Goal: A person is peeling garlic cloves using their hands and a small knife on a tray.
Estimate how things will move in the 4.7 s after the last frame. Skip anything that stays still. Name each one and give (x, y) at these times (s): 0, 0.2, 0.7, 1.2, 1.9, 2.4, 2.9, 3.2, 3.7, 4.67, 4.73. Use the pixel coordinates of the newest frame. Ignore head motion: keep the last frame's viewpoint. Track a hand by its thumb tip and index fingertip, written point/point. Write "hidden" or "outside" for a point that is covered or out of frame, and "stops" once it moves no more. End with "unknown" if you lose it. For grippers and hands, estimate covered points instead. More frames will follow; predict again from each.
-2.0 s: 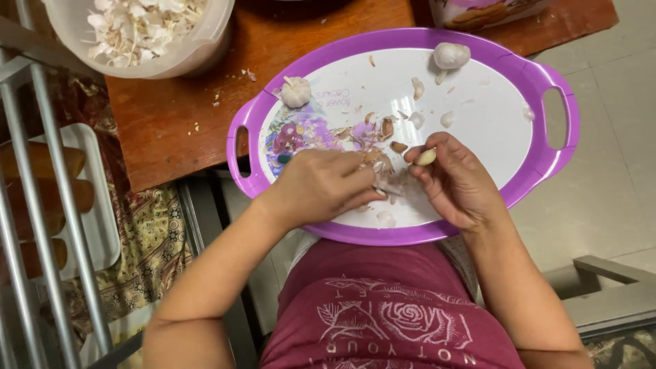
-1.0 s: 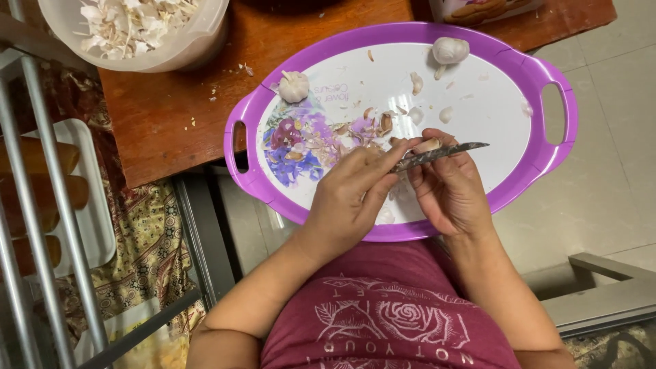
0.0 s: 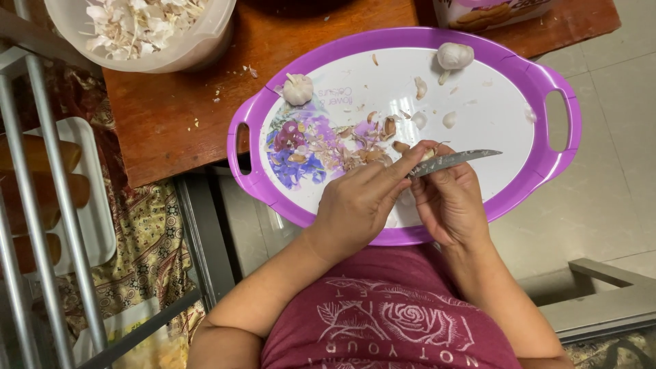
small knife: (433, 165) (431, 163) (424, 149) (425, 163) (422, 169) (410, 150) (403, 150) (407, 155) (405, 153) (380, 149) (387, 152)
left hand: (405, 182)/(422, 149) (404, 181)/(422, 150) (394, 169)/(415, 149) (403, 175)/(419, 142) (398, 183)/(412, 146) (391, 170)/(409, 145) (385, 170)/(401, 152) (389, 176)/(404, 153) (386, 169)/(403, 150) (364, 170)/(373, 140) (370, 173)/(378, 138)
right hand: (425, 164)/(423, 145) (425, 164)/(422, 147) (429, 161)/(422, 143) (422, 163)/(422, 138) (429, 161)/(426, 138) (426, 160)/(424, 141) (419, 159)/(422, 139) (420, 158)/(425, 141) (423, 158)/(424, 139) (428, 162)/(411, 133) (427, 163)/(410, 134)

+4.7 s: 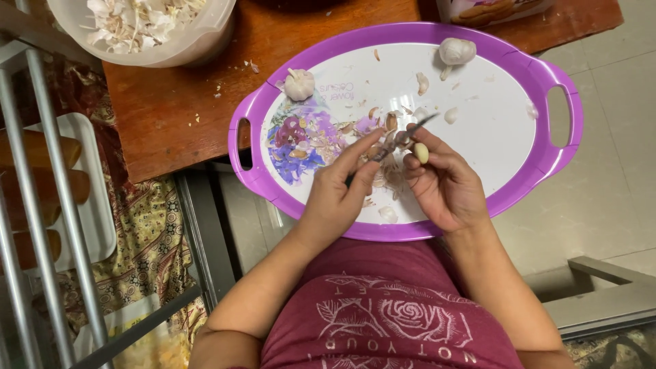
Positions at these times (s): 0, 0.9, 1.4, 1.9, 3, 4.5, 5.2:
small knife: (390, 147) (354, 139) (363, 140) (410, 158) (420, 159) (426, 128) (399, 135)
garlic clove: (402, 140) (402, 140) (397, 138) (413, 150) (420, 150) (432, 131) (444, 133)
left hand: (373, 167)/(380, 132) (339, 159)/(349, 133) (345, 161)/(357, 141) (393, 172)/(406, 137) (407, 170)/(417, 142) (409, 145)/(421, 127) (380, 157)/(392, 138)

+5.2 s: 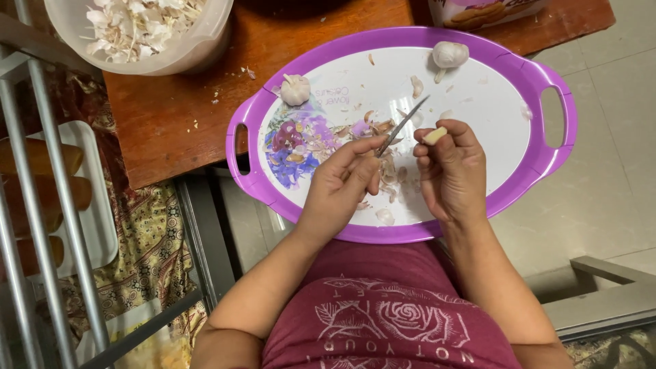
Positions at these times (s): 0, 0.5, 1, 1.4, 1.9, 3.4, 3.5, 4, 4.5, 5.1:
small knife: (391, 138) (418, 158) (419, 159) (417, 159) (418, 157) (383, 141) (388, 143) (409, 160) (405, 153) (393, 153)
garlic clove: (435, 135) (420, 151) (422, 152) (421, 153) (421, 150) (414, 147) (411, 145) (410, 151) (408, 148) (402, 154)
left hand: (372, 160)/(384, 141) (402, 173)/(412, 146) (403, 170)/(419, 143) (397, 175)/(415, 148) (396, 175)/(414, 148) (370, 162)/(377, 134) (373, 165)/(382, 134) (389, 174)/(404, 146) (389, 164)/(404, 141) (378, 165)/(392, 150)
right hand: (442, 135)/(439, 124) (421, 152)/(424, 138) (422, 152)/(424, 138) (423, 153)/(430, 140) (420, 154)/(428, 141) (412, 150)/(425, 132) (408, 151)/(421, 134) (408, 164)/(421, 137) (409, 160)/(429, 124) (400, 158)/(405, 147)

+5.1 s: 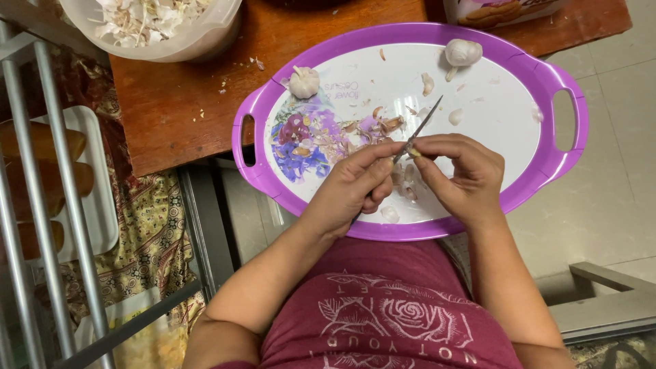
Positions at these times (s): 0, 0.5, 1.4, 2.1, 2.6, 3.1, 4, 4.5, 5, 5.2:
small knife: (404, 151) (396, 150) (416, 154) (401, 135) (406, 144) (399, 135) (416, 138) (416, 143) (428, 142) (426, 136)
garlic clove: (414, 152) (418, 150) (415, 146) (420, 140) (422, 137) (418, 134) (428, 116) (426, 125) (426, 133) (421, 132)
left hand: (389, 162)/(403, 147) (384, 157)/(399, 141) (394, 172)/(408, 136) (387, 155)/(400, 129) (392, 163)/(405, 133) (384, 156)/(396, 126) (391, 157)/(400, 116) (391, 158)/(409, 123) (403, 156)/(421, 125) (404, 152)/(417, 127)
right hand: (411, 156)/(418, 144) (414, 155)/(426, 146) (413, 156)/(427, 139) (422, 144)/(428, 130) (423, 144)/(427, 130) (429, 134)/(416, 124) (440, 111)/(427, 95) (432, 138)/(428, 113) (430, 143)/(429, 119) (422, 142)/(425, 117)

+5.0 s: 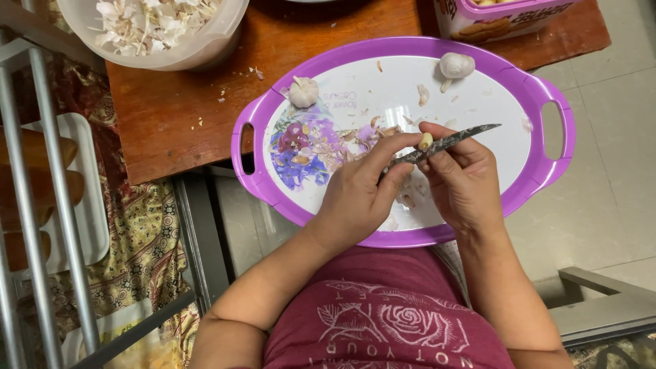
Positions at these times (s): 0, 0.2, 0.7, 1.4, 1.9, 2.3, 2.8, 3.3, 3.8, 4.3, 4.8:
small knife: (430, 150) (428, 144) (416, 142) (419, 144) (397, 144) (377, 144) (379, 142) (415, 158) (422, 163) (425, 163) (433, 150)
garlic clove: (425, 141) (420, 140) (424, 145) (419, 154) (430, 136) hidden hidden hidden hidden hidden hidden
garlic clove: hidden hidden hidden hidden hidden (399, 157) (394, 140) (413, 143) (413, 154) stops
left hand: (407, 163)/(423, 134) (407, 160)/(419, 136) (392, 157)/(401, 154) (394, 162)/(405, 163) (378, 163)/(386, 149) (361, 163)/(366, 137) (361, 160)/(369, 137) (391, 175)/(398, 141) (399, 176)/(409, 148) (402, 179)/(407, 154) (410, 167)/(412, 143)
right hand: (429, 151)/(427, 128) (421, 151)/(423, 127) (428, 148)/(419, 130) (422, 157)/(414, 142) (426, 147)/(425, 122) unknown

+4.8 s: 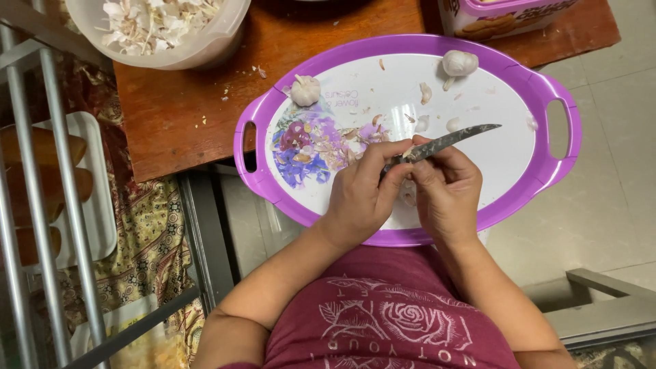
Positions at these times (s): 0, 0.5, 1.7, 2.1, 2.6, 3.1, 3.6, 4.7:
small knife: (430, 149) (430, 148) (427, 152) (427, 149) (406, 137) (381, 136) (421, 165) (417, 159)
garlic clove: (412, 154) (413, 153) (413, 153) (414, 154) (413, 167) (416, 154) stops
left hand: (408, 166)/(410, 143) (405, 163)/(406, 146) (404, 167)/(413, 146) (408, 167)/(418, 152) (387, 154)/(396, 138) (367, 152)/(374, 133) (400, 179)/(409, 141) (396, 174)/(414, 140)
right hand: (412, 160)/(418, 142) (417, 159)/(420, 145) (424, 161)/(422, 147) (421, 157)/(421, 144) (419, 173)/(414, 154) (418, 167)/(421, 137) (417, 170)/(430, 141) (417, 165)/(431, 136)

